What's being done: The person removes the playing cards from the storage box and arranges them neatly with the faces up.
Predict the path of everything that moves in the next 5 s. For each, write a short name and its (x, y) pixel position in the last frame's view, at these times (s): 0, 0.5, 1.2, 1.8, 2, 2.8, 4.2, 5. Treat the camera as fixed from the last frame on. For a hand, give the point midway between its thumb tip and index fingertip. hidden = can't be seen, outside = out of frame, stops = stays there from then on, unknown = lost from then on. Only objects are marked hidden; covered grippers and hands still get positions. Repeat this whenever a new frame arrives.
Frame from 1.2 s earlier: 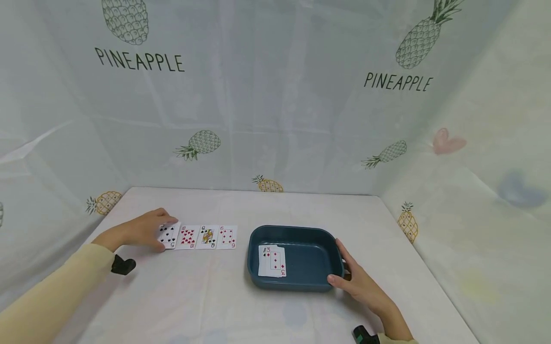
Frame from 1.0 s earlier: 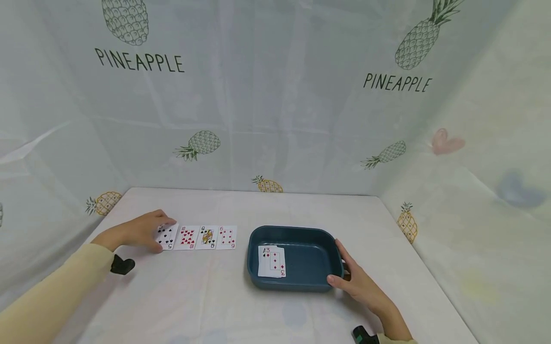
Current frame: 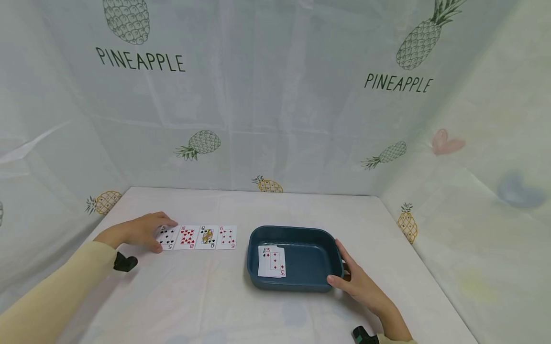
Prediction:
five of diamonds playing card: (274, 262) (274, 262) (274, 262) (274, 262) (274, 262) (278, 263) (282, 259) (275, 241)
left hand: (166, 243) (175, 232) (224, 224) (265, 248) (277, 254) (282, 266) (287, 262) (280, 243)

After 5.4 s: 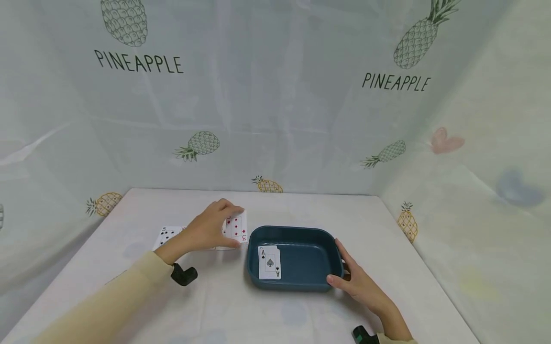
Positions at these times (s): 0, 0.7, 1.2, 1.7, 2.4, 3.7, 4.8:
five of diamonds playing card: (236, 226) (169, 226) (147, 234) stops
left hand: (241, 230) (171, 230) (148, 240) (144, 244) (148, 241) (241, 235) (277, 264)

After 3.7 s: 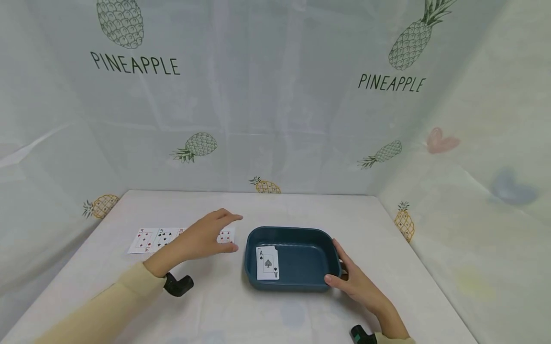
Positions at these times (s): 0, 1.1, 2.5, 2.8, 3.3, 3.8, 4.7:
ace of spades playing card: (268, 263) (269, 263) (274, 258) (275, 250) (240, 251) (221, 265) (221, 267)
left hand: (238, 236) (275, 265) (281, 261) (281, 252) (245, 253) (224, 268) (223, 272)

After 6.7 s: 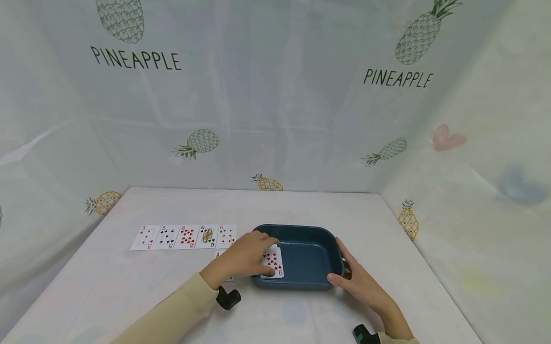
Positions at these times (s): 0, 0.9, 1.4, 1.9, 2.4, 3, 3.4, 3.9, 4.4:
nine of hearts playing card: (272, 262) (273, 262) (275, 264) (279, 259) (280, 255) (266, 240) (237, 238) (208, 254) (203, 265)
left hand: (277, 261) (276, 266) (277, 268) (285, 262) (287, 258) (270, 243) (240, 242) (209, 257) (202, 269)

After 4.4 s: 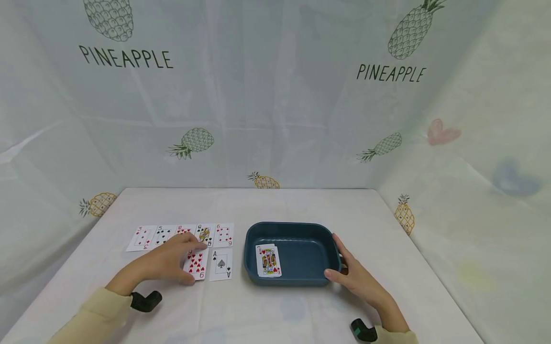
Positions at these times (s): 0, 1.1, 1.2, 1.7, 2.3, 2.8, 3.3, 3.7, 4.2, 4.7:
left hand: (199, 268) (201, 271) (201, 271) (209, 254) (246, 246) (270, 256) (274, 263) (275, 264) (278, 265) (282, 262)

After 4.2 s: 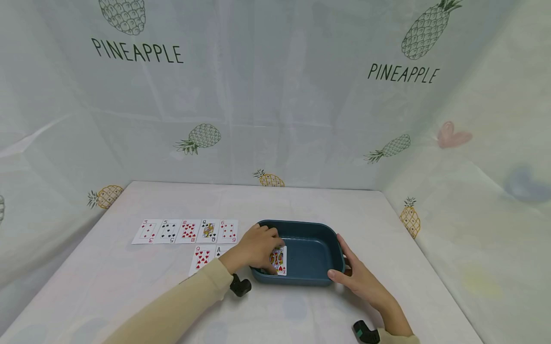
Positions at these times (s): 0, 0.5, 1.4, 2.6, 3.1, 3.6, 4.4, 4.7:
king of hearts playing card: (277, 260) (280, 256) (282, 254) (281, 243) (239, 238) (196, 250) (179, 256) (180, 259)
left hand: (282, 263) (286, 261) (289, 259) (287, 245) (242, 243) (198, 254) (180, 262) (180, 265)

